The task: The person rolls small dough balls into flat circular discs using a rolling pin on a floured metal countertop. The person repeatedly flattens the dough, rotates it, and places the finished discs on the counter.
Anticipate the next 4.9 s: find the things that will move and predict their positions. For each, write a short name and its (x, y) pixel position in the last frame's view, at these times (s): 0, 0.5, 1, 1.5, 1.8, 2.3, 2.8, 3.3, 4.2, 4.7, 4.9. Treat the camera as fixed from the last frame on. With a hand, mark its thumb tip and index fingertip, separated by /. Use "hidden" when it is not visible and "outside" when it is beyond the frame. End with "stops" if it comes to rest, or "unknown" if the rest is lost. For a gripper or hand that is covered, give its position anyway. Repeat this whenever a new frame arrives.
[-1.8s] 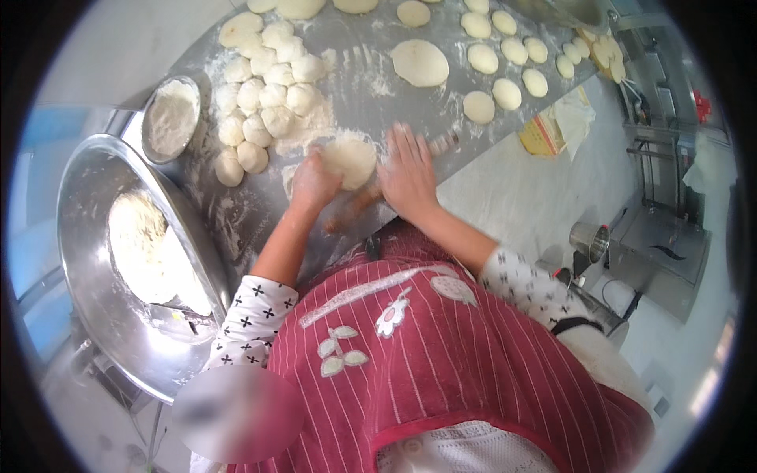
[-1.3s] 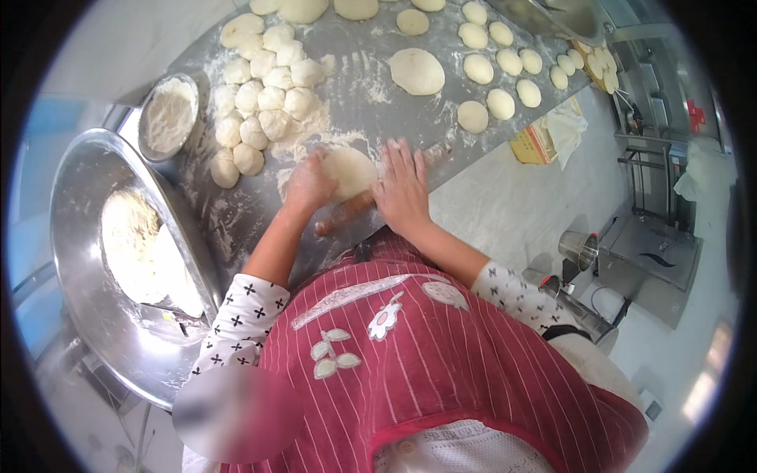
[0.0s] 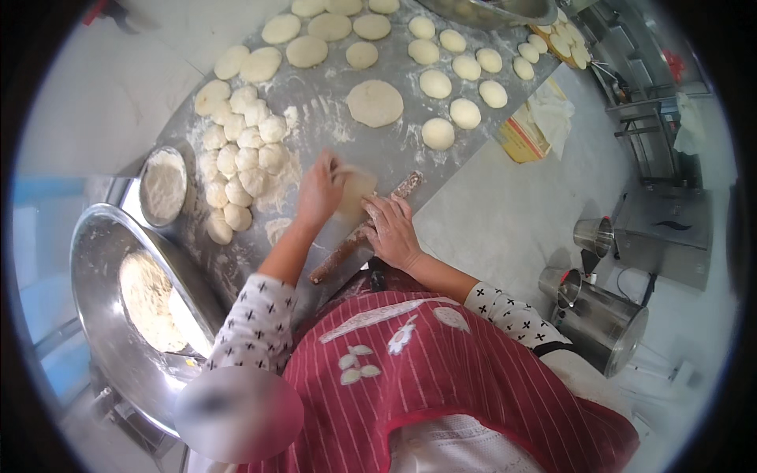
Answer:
wooden rolling pin: (368, 227) (363, 223) (364, 216) (352, 179) (373, 222) (370, 216) (370, 217) (370, 224) (357, 205) (368, 219) (367, 218)
piece of white dough: (354, 194) (343, 80) stops
piece of white dough: (273, 129) (326, 147) (340, 150) (336, 197) (333, 213) (337, 209) (335, 208) (337, 209) (326, 216) (335, 105) (335, 105)
piece of white dough: (272, 157) (272, 157) (272, 157) (272, 157) (272, 157) (272, 157) (272, 157) (272, 157) (272, 157) (271, 151) (323, 155)
left hand: (341, 171)/(332, 162) (305, 150)/(301, 143) (341, 111)/(318, 99) (330, 179)/(319, 175) (325, 204)/(308, 187) (321, 207)/(312, 202) (321, 209)/(317, 196) (312, 209)/(304, 199) (319, 201)/(309, 194) (286, 152)/(273, 137) (306, 158)/(299, 149)
right hand: (364, 231)/(365, 203) (355, 221)/(355, 203) (350, 208)/(349, 192) (324, 148)/(343, 115) (347, 193)/(360, 159) (351, 200)/(362, 166) (349, 201)/(357, 168) (357, 217)/(363, 184) (327, 196)/(337, 160) (359, 219)/(361, 193) (358, 220)/(362, 197)

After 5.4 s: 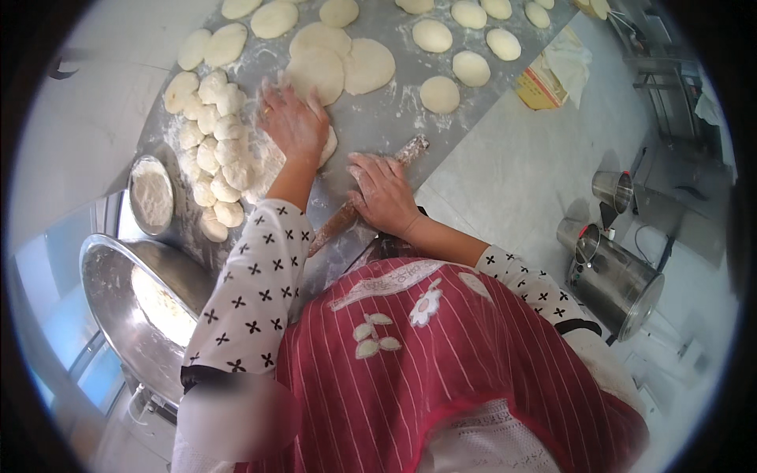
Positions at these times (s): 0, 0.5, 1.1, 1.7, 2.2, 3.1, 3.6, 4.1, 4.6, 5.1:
wooden rolling pin: (367, 196) (350, 167) (343, 165) (364, 185) (368, 189) (338, 160) (369, 190) (363, 190) (361, 185) (345, 144)
piece of white dough: (317, 141) (328, 180) (326, 188) (319, 176) (314, 183) (311, 180) (375, 31) stops
piece of white dough: (231, 99) (231, 99) (231, 99) (231, 99) (231, 99) (231, 99) (231, 99) (279, 108) (290, 119) (325, 166)
left hand: (313, 93)/(284, 82) (322, 155)/(312, 153) (306, 167)/(300, 160) (300, 168)/(293, 160) (295, 176)/(293, 169) (299, 171)/(281, 165) (330, 69)/(309, 53) (272, 111)/(261, 112) (286, 77)/(257, 67) (310, 146)/(305, 144)
right hand: (354, 194)/(355, 168) (316, 137)/(330, 96) (303, 144)/(313, 102) (333, 172)/(340, 131) (343, 179)/(349, 140) (291, 152)/(295, 112) (354, 204)/(354, 172) (347, 201)/(347, 173) (345, 198)/(341, 167) (299, 122)/(310, 82)

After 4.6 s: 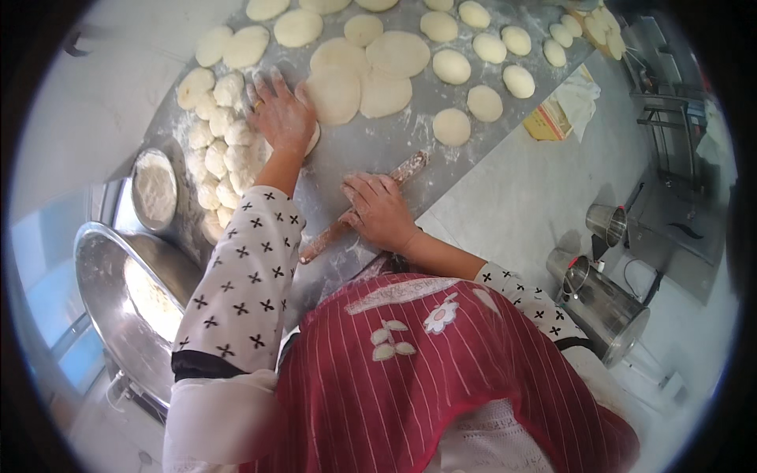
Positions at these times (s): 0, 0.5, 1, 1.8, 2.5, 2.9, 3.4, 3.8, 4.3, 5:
wooden rolling pin: (364, 207) (353, 165) (375, 207) (362, 195) (379, 216) (367, 190) (375, 210) (375, 211) (374, 209) (371, 197)
piece of white dough: (302, 134) (331, 183) (328, 194) (324, 183) (337, 203) (324, 201) (295, 91) stops
piece of white dough: (229, 89) (229, 89) (229, 89) (229, 89) (229, 89) (229, 89) (223, 88) (302, 176) (306, 174) (322, 196)
left hand: (302, 90)/(274, 76) (318, 162)/(313, 159) (306, 197)/(300, 187) (310, 178)/(303, 169) (314, 197)/(308, 192) (318, 193)/(311, 184) (240, 87)/(222, 75) (285, 161)/(278, 147) (307, 126)/(280, 108) (311, 183)/(298, 181)
right hand: (348, 218)/(347, 187) (310, 138)/(325, 100) (353, 190)/(361, 152) (334, 181)/(343, 142) (355, 207)/(359, 170) (326, 183)/(334, 142) (356, 214)/(361, 179) (355, 218)/(359, 184) (352, 215)/(354, 181) (343, 185)/(351, 147)

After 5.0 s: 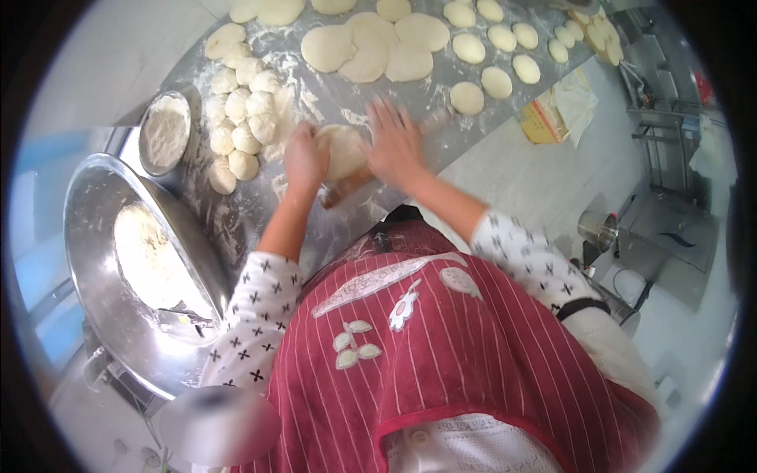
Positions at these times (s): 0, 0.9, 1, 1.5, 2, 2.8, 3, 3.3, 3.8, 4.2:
wooden rolling pin: (388, 157) (384, 154) (398, 174) (382, 157) (399, 168) (397, 163) (398, 162) (397, 162) (394, 164) (363, 133)
piece of white dough: (339, 151) (339, 145) (351, 157) (345, 159) (334, 40) (326, 31) stops
piece of white dough: (248, 70) (248, 70) (248, 70) (248, 70) (248, 70) (317, 110) (319, 118) (324, 108) (349, 149) (343, 152)
left hand: (328, 139)/(314, 137) (329, 140)/(320, 134) (332, 157)/(322, 148) (333, 145)/(322, 141) (308, 39)/(290, 35) (327, 86)/(306, 72) (337, 82)/(309, 61) (323, 86)/(307, 78) (335, 142)/(327, 142) (331, 130)/(321, 129)
right hand: (362, 143)/(375, 107) (350, 136)/(364, 100) (375, 162)/(388, 126) (348, 141)/(361, 103) (384, 172)/(391, 135) (378, 162)/(382, 130) (379, 155)/(391, 120) (379, 155)/(393, 118) (364, 141)/(380, 103) (329, 101)/(344, 68)

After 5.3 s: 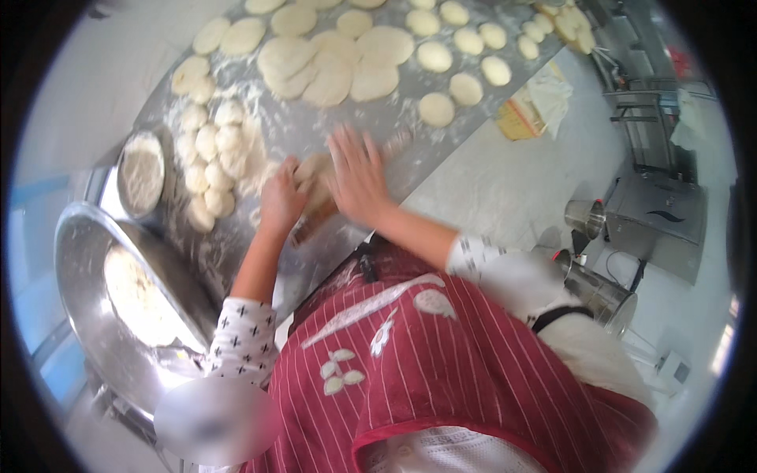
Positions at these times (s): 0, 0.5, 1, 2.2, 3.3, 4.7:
wooden rolling pin: (352, 186) (361, 195) (356, 193) (356, 200) (357, 206) (354, 208)
piece of white dough: (317, 181) (375, 76) (375, 76) (375, 76) (375, 76) hidden
piece of white dough: (229, 114) (229, 114) (280, 172) (289, 208) (307, 182) (312, 76)
left hand: (307, 176)/(297, 166) (292, 96)/(268, 82) (275, 168)/(270, 159) (283, 203)/(273, 198) (293, 183)/(283, 179) (306, 104)/(287, 90)
right hand: (321, 178)/(331, 135) (349, 206)/(348, 168) (347, 208)/(341, 176) (342, 194)/(347, 152) (337, 193)/(341, 153) (349, 214)/(349, 176)

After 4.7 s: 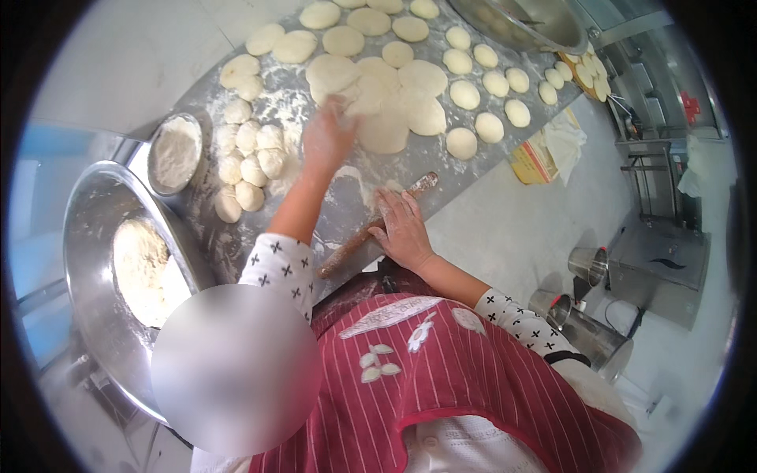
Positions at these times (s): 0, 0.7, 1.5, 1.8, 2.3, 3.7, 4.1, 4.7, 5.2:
wooden rolling pin: (378, 225) (377, 219) (379, 214) (361, 197) (371, 215) (343, 189) (380, 233) stops
piece of white dough: (361, 97) (375, 107) stops
piece of white dough: (250, 88) (329, 172) (333, 186) (327, 194) (332, 196) (327, 219) (329, 142) (290, 81) (290, 81)
bunch of dough balls: (248, 137) (248, 137) (248, 137) (248, 137) (248, 137) (248, 137) (248, 137) (255, 165) (249, 199)
left hand: (351, 121)/(336, 105) (318, 156)/(310, 162) (329, 168)/(320, 159) (321, 180)/(312, 180) (317, 190)/(310, 183) (305, 201)/(297, 195) (324, 135)/(307, 126) (287, 154)/(270, 138) (290, 198)/(283, 189)
right hand: (372, 230)/(379, 195) (367, 222)/(370, 191) (361, 202)/(372, 166) (333, 174)/(344, 138) (352, 200)/(362, 166) (300, 166)/(316, 131) (364, 232)/(372, 195) (356, 230)/(361, 195) (357, 232)/(359, 198)

